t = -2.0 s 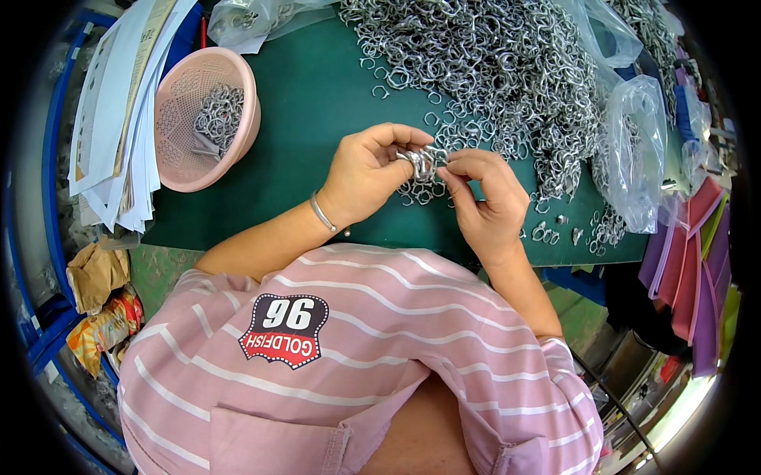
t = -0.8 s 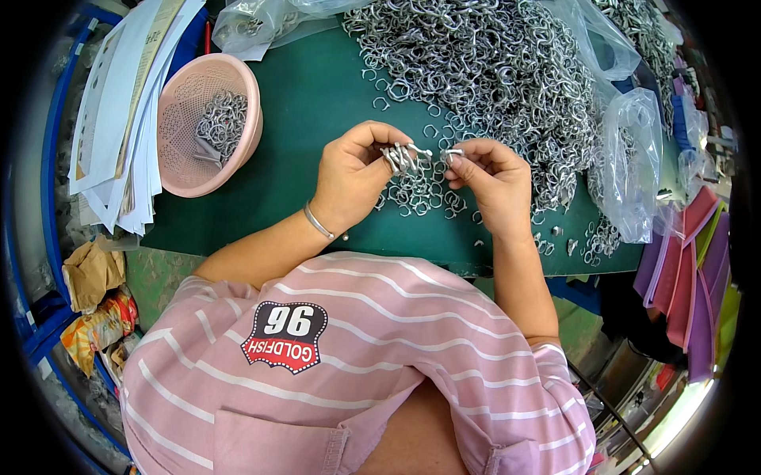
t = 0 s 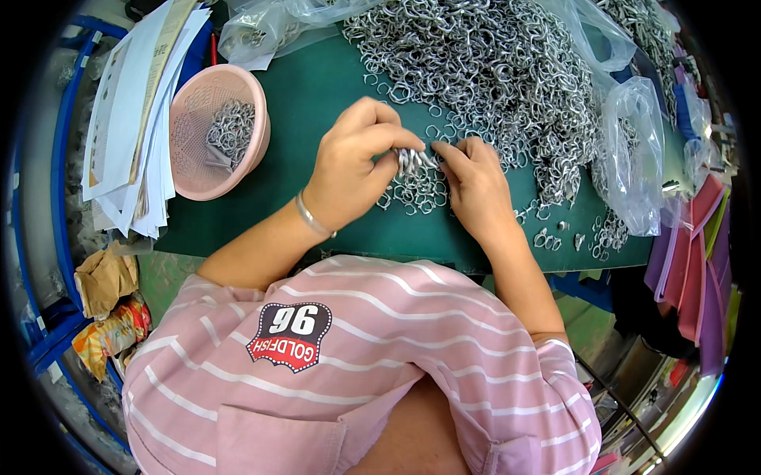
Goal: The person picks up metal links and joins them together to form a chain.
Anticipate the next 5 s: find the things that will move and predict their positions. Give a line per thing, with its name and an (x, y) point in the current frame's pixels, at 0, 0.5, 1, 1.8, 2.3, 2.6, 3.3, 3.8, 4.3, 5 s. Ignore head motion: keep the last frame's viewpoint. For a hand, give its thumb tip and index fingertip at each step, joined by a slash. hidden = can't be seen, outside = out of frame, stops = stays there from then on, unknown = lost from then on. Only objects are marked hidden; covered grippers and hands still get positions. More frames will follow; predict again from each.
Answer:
bunch of silver metal links: (411, 162) (413, 164) (404, 149) (415, 170) (414, 167) (414, 165) (425, 172) (422, 169) (406, 149) (397, 126)
silver metal link: hidden hidden hidden hidden (466, 136) (466, 136) (454, 152) (453, 151) hidden hidden
silver metal link: hidden hidden hidden hidden hidden hidden hidden hidden (462, 134) (415, 111)
left hand: (395, 149)/(414, 140) (410, 161)/(421, 149) (403, 147)/(408, 134) (411, 167)/(418, 149) (413, 162)/(418, 130) (415, 160)/(416, 133) (420, 173)/(433, 158) (421, 165)/(425, 151) (409, 148)/(410, 135) (394, 124)/(394, 111)
right hand: (448, 168)/(445, 151) (455, 165)/(463, 153) (433, 170)/(437, 158) (475, 152)/(478, 145) (471, 144)/(472, 137) (478, 139)/(472, 136) (454, 154)/(458, 133) (458, 151)/(457, 134) (469, 131)/(466, 122) (419, 106)/(410, 94)

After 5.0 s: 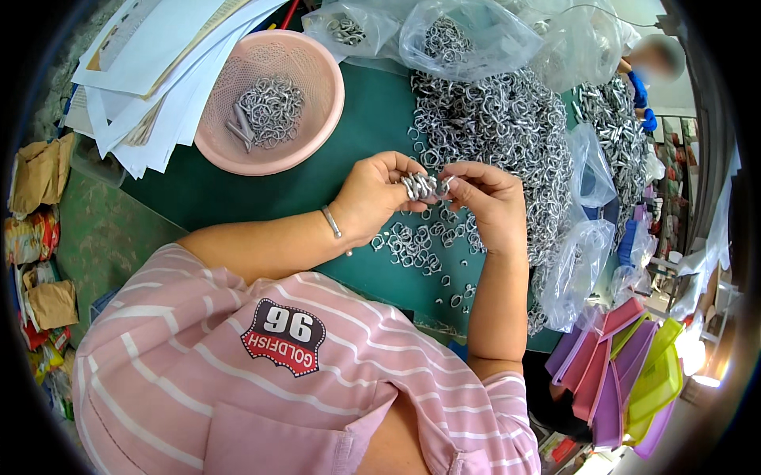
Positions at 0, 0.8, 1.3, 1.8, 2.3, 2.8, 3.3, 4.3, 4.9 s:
bunch of silver metal links: (421, 186) (419, 200) (418, 202) (424, 246) (413, 239) (416, 236) (423, 245) (428, 232) (431, 246)
silver metal link: hidden hidden (438, 214) (450, 243) hidden hidden hidden hidden hidden
silver metal link: hidden hidden hidden hidden hidden (463, 228) (437, 249) hidden hidden
left hand: (421, 184)/(425, 173) (417, 202)/(424, 191) (422, 201)/(426, 193) (424, 241)/(436, 231) (412, 238)/(430, 228) (412, 232)/(428, 224) (414, 237)/(436, 231) (438, 230)/(443, 212) (429, 241)/(442, 232)
right hand: (450, 182)/(448, 168) (383, 51)/(373, 46) (443, 218)/(443, 205) (446, 250)/(450, 243) (464, 250)/(468, 242) (468, 237)/(471, 232) (452, 247)/(452, 243) (461, 253)/(473, 249) (453, 258)/(476, 248)

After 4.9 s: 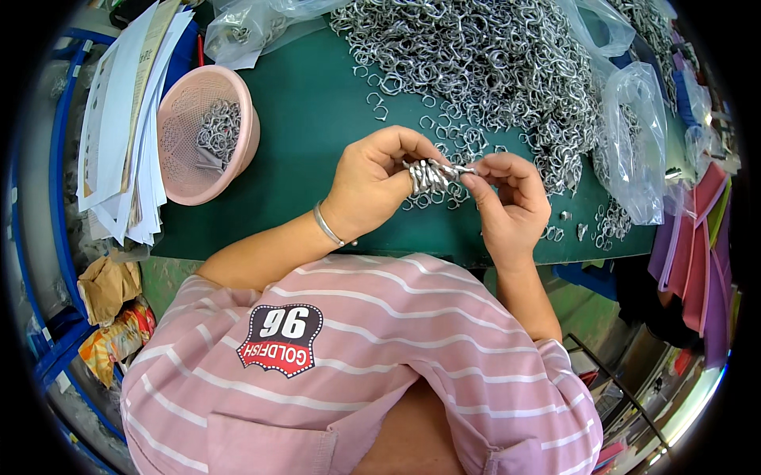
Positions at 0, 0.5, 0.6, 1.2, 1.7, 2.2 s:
bunch of silver metal links: (432, 176) (430, 179) (420, 173) (384, 141) (416, 152) (519, 141)
left hand: (428, 171)/(435, 155) (425, 172)/(429, 157) (419, 168)/(424, 152) (386, 140)/(384, 118) (396, 146)/(409, 97) (383, 139)/(388, 108)
right hand: (468, 179)/(489, 156) (467, 177)/(487, 161) (473, 162)/(482, 150) (427, 101)/(412, 88) (412, 145)/(399, 127) (513, 123)/(504, 122)

